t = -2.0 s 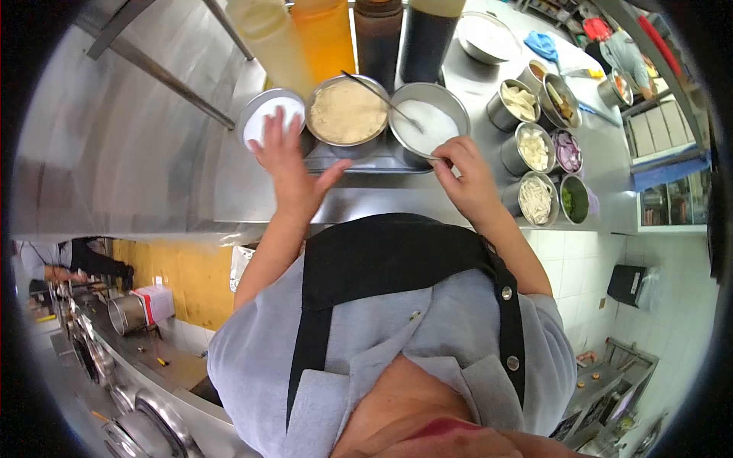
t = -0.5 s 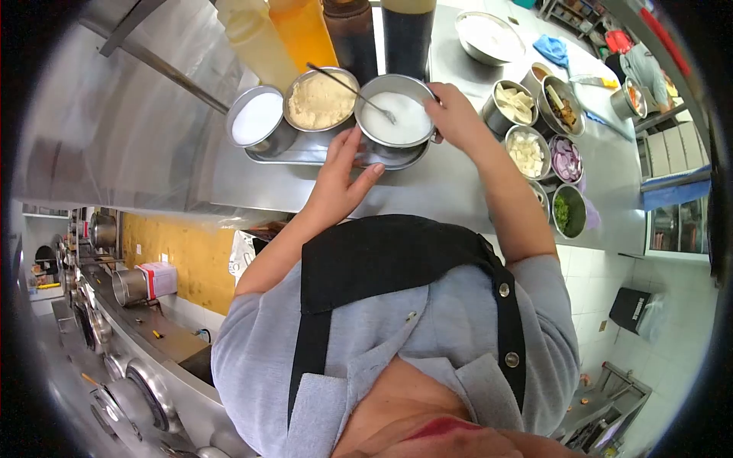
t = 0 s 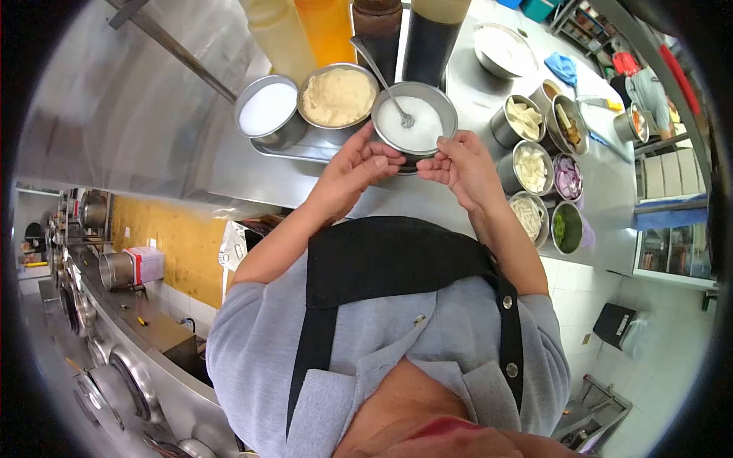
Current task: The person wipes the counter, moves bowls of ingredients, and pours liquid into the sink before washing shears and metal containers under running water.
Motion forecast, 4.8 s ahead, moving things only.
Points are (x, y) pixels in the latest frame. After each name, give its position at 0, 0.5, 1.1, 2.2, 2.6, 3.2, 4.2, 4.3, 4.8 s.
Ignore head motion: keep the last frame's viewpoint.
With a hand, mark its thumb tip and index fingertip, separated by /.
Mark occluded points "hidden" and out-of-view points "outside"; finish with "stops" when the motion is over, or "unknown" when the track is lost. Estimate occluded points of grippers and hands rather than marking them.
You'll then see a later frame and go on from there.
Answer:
metal bowl of white flour: (504, 52) (504, 52) (504, 52) (504, 52) (507, 49) (498, 17) (384, 4) (384, 3) (394, 2)
left hand: (383, 157)/(384, 124) (329, 132)/(337, 137) (321, 130)/(332, 138) (390, 182)/(382, 169) (323, 179)/(317, 169) (333, 178)/(323, 169) (316, 172)/(306, 164) (285, 170)/(278, 165) (248, 63)/(262, 62)
right hand: (444, 137)/(443, 140) (447, 137)/(442, 147) (455, 133)/(445, 147) (599, 194)/(599, 181) (514, 55)/(510, 61) (506, 45)/(502, 40) (456, 11)/(454, 22) (452, 19)/(438, 26) (453, 45)/(437, 42)

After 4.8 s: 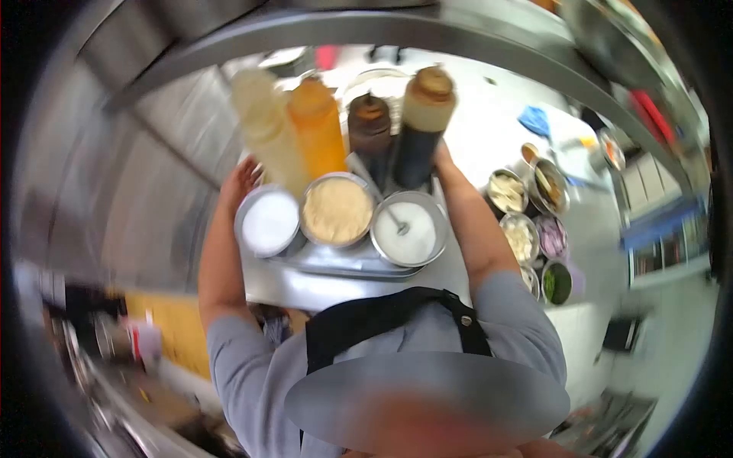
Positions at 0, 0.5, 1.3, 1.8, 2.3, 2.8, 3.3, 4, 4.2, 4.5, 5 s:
metal bowl of white flour: (376, 89) (386, 87) (386, 85) (400, 98) stops
purple cloth: (576, 281) (576, 281) (576, 281) (576, 281) (576, 281) (569, 264) (570, 234) (611, 209) (612, 226) (619, 277) (569, 275)
right hand: (434, 128)/(418, 125) (416, 130)/(412, 132) (417, 131)/(414, 133) (476, 150)/(474, 142) (491, 298)/(488, 287) (570, 259)/(569, 246) (558, 232)/(568, 212) (613, 208)/(614, 202) (615, 228)/(615, 220) (625, 286)/(625, 277) (586, 263)/(584, 252)

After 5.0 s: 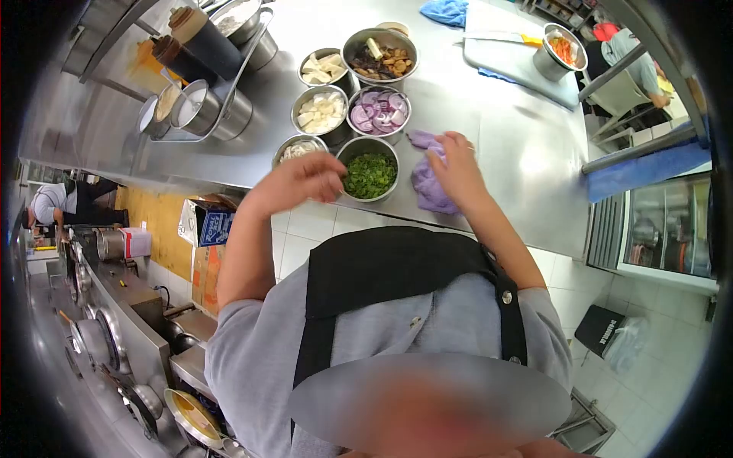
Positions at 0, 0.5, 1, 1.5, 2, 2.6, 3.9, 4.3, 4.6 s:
purple cloth: (433, 177) (449, 185) stops
metal container of chopped green herbs: (368, 169) (403, 157) (566, 211) (575, 216) (581, 228) (577, 230) (590, 233) (575, 230) (577, 229)
metal container of red onion: (379, 112) (379, 112) (390, 116) (424, 112) (522, 114) (581, 182) stops
metal bowl of mushrooms and fried pieces: (380, 57) (380, 57) (380, 57) (380, 57) (380, 57) (380, 57) (549, 90) (585, 131) (588, 133)
left hand: (335, 178)/(342, 174) (345, 87)/(344, 85) (368, 93)/(358, 93) (397, 111)/(386, 113) (497, 110)/(486, 109) (575, 167)/(563, 163) (542, 105)/(536, 90) (577, 142)/(575, 129) (584, 141)/(577, 133)
right hand: (434, 155)/(439, 139) (435, 159)/(427, 148) (578, 229)/(576, 224) (589, 232)/(587, 222) (596, 242)/(593, 231) (594, 242)/(590, 237) (605, 248)/(615, 239) (588, 246)/(600, 238) (596, 241)/(600, 234)

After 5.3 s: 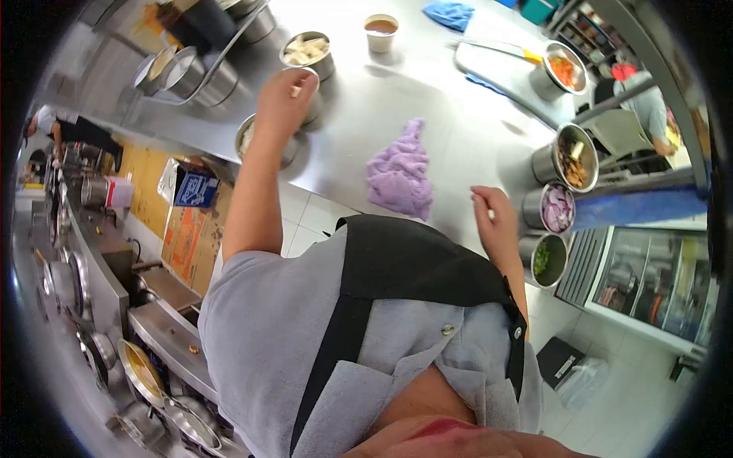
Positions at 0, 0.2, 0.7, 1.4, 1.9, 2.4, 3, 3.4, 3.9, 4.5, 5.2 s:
purple cloth: (401, 174) (401, 174) (401, 174) (401, 174) (401, 174) (401, 174) (401, 174) (403, 163) (443, 192) (481, 284) (484, 279)
metal container of thin white strips: (254, 140) (254, 140) (267, 140) (394, 134) (486, 177) (512, 190) stops
metal container of small white chunks: (307, 94) (307, 94) (293, 92) (497, 119) (523, 134) stops
metal container of tofu slices: (308, 54) (308, 54) (308, 54) (308, 54) (308, 54) (308, 54) (308, 54) (313, 55) (355, 70) (472, 211) (480, 231)
left hand: (315, 77)/(307, 75) (232, 121)/(225, 118) (244, 151)/(244, 130) (362, 132)/(368, 107) (467, 169)/(471, 148) (501, 185)/(498, 165) (307, 62)/(297, 70) (300, 62)/(303, 59) (332, 81)/(329, 74) (449, 205)/(447, 191) (462, 224)/(463, 212)
right hand: (480, 200)/(477, 190) (394, 164)/(392, 157) (309, 97)/(308, 111) (507, 138)/(496, 141) (535, 153)/(523, 158) (554, 263)/(557, 251) (440, 216)/(444, 192) (396, 198)/(399, 179) (432, 226)/(442, 212) (472, 302)/(480, 301) (494, 285)/(513, 267)

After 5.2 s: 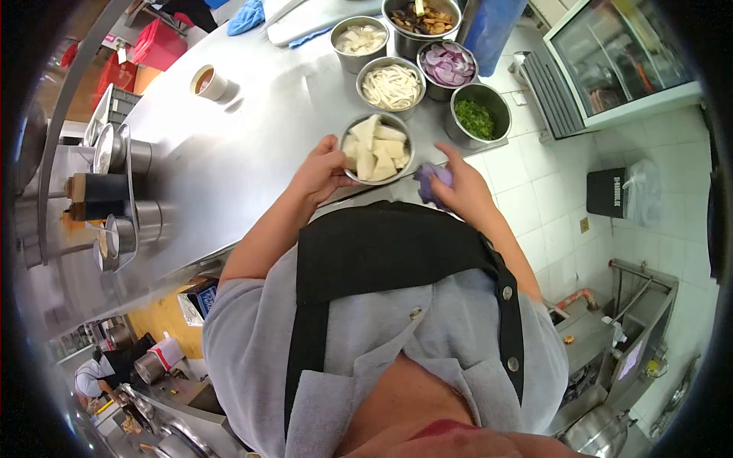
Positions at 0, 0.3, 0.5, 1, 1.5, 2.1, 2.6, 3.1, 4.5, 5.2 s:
purple cloth: (432, 181) (409, 167) (408, 164) (417, 178) (413, 183) (283, 163) (208, 151) (183, 253) (384, 253) (355, 177)
metal container of thin white strips: (391, 86) (391, 87) (397, 104) (420, 130) stops
metal container of tofu slices: (377, 148) (323, 127) (318, 109) (381, 82) (389, 82) stops
paper cup of brown sauce: (210, 82) (210, 82) (210, 82) (210, 82) (210, 82) (210, 82) (210, 82) (210, 82) (211, 84) (291, 67)
left hand: (351, 158)/(344, 148) (300, 145)/(293, 139) (298, 126)/(288, 120) (359, 93)/(352, 85) (320, 106)/(320, 99) (192, 179)/(207, 173) (177, 263)/(181, 260) (158, 275)/(156, 270) (198, 92)/(201, 92) (267, 70)/(268, 68)
right hand: (433, 180)/(441, 149) (399, 134)/(405, 110) (408, 140)/(415, 126) (428, 167)/(441, 152) (424, 174)/(424, 163) (289, 187)/(287, 149) (189, 153)/(187, 132) (187, 264)/(183, 271) (389, 262)/(397, 259) (364, 182)/(363, 167)

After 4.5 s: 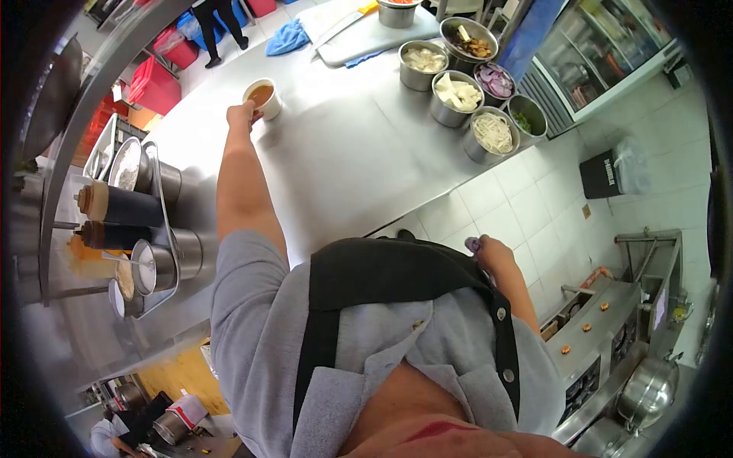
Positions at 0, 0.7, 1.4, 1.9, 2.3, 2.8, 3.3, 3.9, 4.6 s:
purple cloth: (473, 244) (451, 174) (449, 167) stops
paper cup of brown sauce: (263, 98) (365, 81) (375, 62) stops
metal bowl of carrot strips: (397, 9) (397, 9) (397, 9) outside (399, 1) (411, 15) (413, 14) (408, 20) (412, 21)
left hand: (252, 104)/(253, 106) (353, 79)/(347, 79) (365, 58)/(358, 58) outside/(371, 5) (392, 7)/(392, 7) (397, 20)/(396, 19) (401, 21)/(405, 23) (393, 17)/(395, 20) (405, 13)/(401, 16)
right hand: (479, 251)/(483, 248) (460, 178)/(455, 165) (456, 171)/(455, 159) stops

